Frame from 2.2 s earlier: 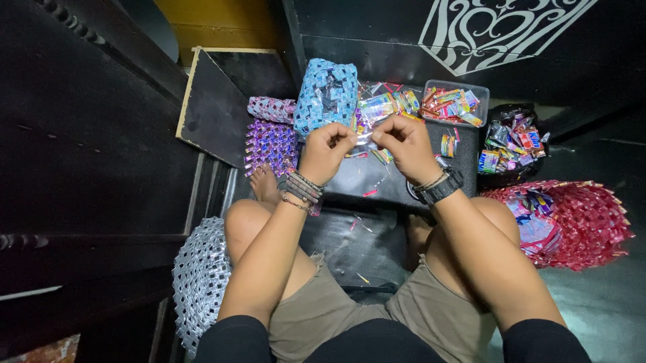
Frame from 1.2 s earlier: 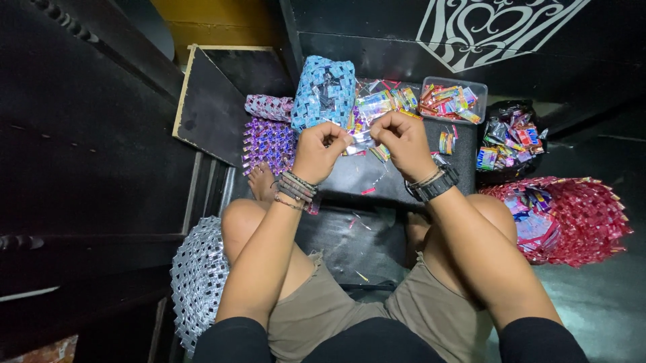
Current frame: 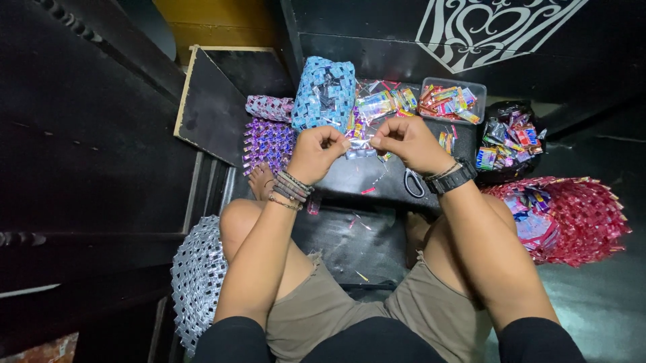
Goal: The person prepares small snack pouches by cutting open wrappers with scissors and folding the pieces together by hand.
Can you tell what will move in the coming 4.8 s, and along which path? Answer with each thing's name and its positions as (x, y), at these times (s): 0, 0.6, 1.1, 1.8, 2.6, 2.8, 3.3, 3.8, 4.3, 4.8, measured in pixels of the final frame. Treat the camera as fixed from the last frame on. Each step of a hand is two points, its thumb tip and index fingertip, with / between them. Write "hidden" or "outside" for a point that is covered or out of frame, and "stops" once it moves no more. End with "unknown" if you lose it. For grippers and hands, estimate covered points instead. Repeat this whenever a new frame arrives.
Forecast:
small silver foil wrapper with red and blue print: (360, 147) (360, 129) (353, 126) (366, 132) (363, 139) (361, 140) (364, 139) (373, 126) (375, 130) (374, 143)
left hand: (348, 142)/(348, 144) (351, 133)/(351, 135) (349, 131)/(349, 136) (361, 136)/(360, 136) (358, 141)/(360, 131) (347, 141)/(354, 132) (344, 138)/(353, 130) (351, 130)/(354, 132) (357, 131)/(357, 119) (360, 141)/(367, 129)
right hand: (372, 141)/(372, 140) (377, 127)/(374, 132) (365, 135)/(359, 125) (381, 129)/(378, 127) (370, 137)/(372, 144) (367, 139)/(372, 153) (361, 165)/(371, 144) (379, 134)/(390, 104) (392, 133)/(399, 113) (388, 141)/(383, 129)

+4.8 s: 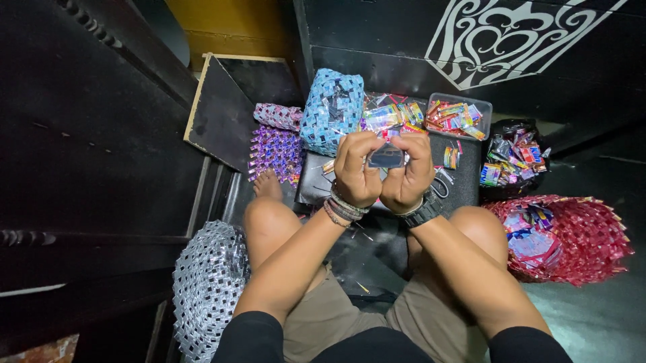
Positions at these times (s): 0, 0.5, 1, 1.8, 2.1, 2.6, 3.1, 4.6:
small silver foil wrapper with red and blue print: (387, 154) (386, 166) (381, 186) (383, 177) (377, 173) (378, 177) (378, 174) (368, 151)
left hand: (373, 152)/(380, 141) (374, 164)/(388, 150) (375, 193)/(373, 185) (376, 173)/(373, 178) (369, 168)/(361, 173) (374, 174)/(366, 176) (368, 172)/(371, 158) (370, 151)/(366, 148)
right hand: (400, 152)/(395, 141) (392, 166)/(395, 157) (385, 197)/(395, 182) (392, 174)/(399, 181) (390, 169)/(392, 173) (380, 179)/(387, 179) (388, 166)/(393, 176) (380, 146)/(382, 148)

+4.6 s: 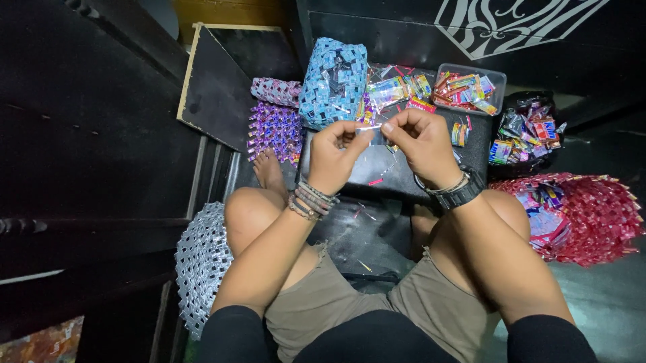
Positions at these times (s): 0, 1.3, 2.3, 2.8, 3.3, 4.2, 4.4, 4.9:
small silver foil wrapper with red and blue print: (370, 130) (371, 143) (371, 143) (364, 128) (370, 132) (372, 135) stops
left hand: (373, 130)/(369, 128) (360, 139)/(360, 140) (357, 134)/(358, 138) (362, 133)/(359, 141) (367, 139)/(364, 140) (358, 134)/(362, 126) (356, 134)/(361, 127) (377, 141)/(375, 128)
right hand: (383, 125)/(385, 127) (382, 134)/(383, 138) (383, 140)/(384, 139) (377, 139)/(374, 137) (369, 137)/(372, 128) (385, 133)/(380, 125) (388, 134)/(383, 125) (394, 134)/(387, 124)

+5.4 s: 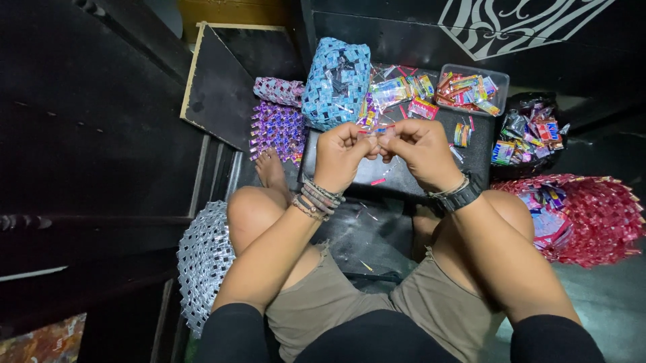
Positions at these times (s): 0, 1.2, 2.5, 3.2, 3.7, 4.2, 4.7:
left hand: (375, 137)/(373, 136) (364, 144)/(373, 141) (369, 148)/(375, 150) (378, 141)/(378, 146) (366, 132)/(373, 143) (368, 128)/(378, 143) (371, 130)/(371, 131)
right hand: (383, 139)/(382, 134) (396, 149)/(389, 148) (378, 141)/(379, 145) (381, 130)/(384, 141) (389, 125)/(388, 134) (381, 126)/(382, 130) (381, 130)/(383, 134)

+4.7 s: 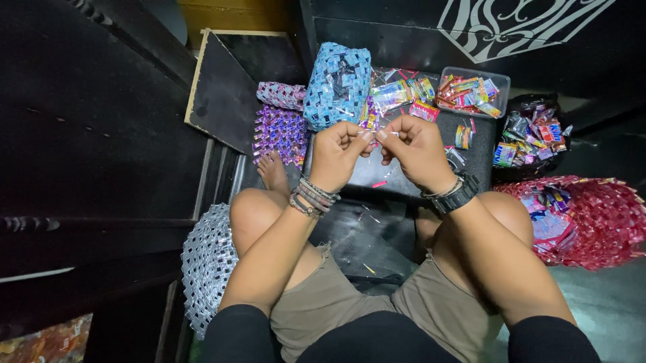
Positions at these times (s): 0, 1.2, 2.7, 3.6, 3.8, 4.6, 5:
small silver foil wrapper with red and blue print: (374, 136) (377, 131) (375, 130) (370, 131) (372, 132) (366, 141) (394, 135)
left hand: (369, 133)/(370, 134) (357, 123)/(365, 137) (366, 136)/(364, 111) (367, 139)/(366, 115) (369, 140)/(366, 115) (348, 134)/(353, 128) (376, 134)/(384, 134)
right hand: (380, 133)/(382, 137) (392, 132)/(390, 133) (391, 130)/(385, 123) (381, 133)/(382, 128) (381, 135)/(381, 132) (369, 168)/(369, 152) (392, 131)/(395, 125)

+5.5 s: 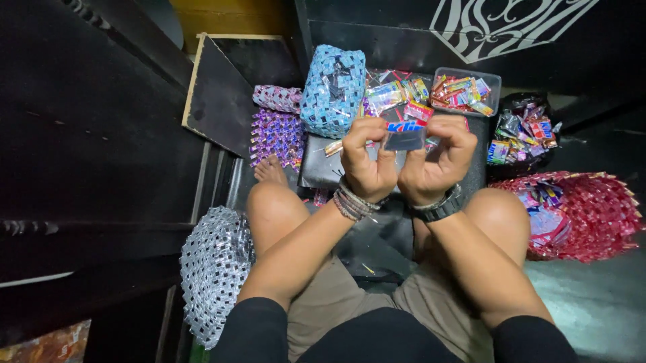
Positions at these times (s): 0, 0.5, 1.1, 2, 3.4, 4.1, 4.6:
small silver foil wrapper with red and blue print: (405, 135) (406, 142) (406, 173) (423, 223) (420, 204) (412, 203) (406, 198)
left hand: (382, 134)/(381, 133) (387, 137)/(394, 137) (392, 169)/(397, 170) (398, 238)/(383, 229) (400, 205)/(384, 200) (394, 207)/(377, 207) (386, 201)/(375, 201)
right hand: (420, 132)/(432, 131) (419, 138)/(424, 140) (413, 170)/(418, 168) (466, 229)/(445, 227) (441, 209)/(450, 210) (434, 206)/(424, 201) (426, 199)/(435, 198)

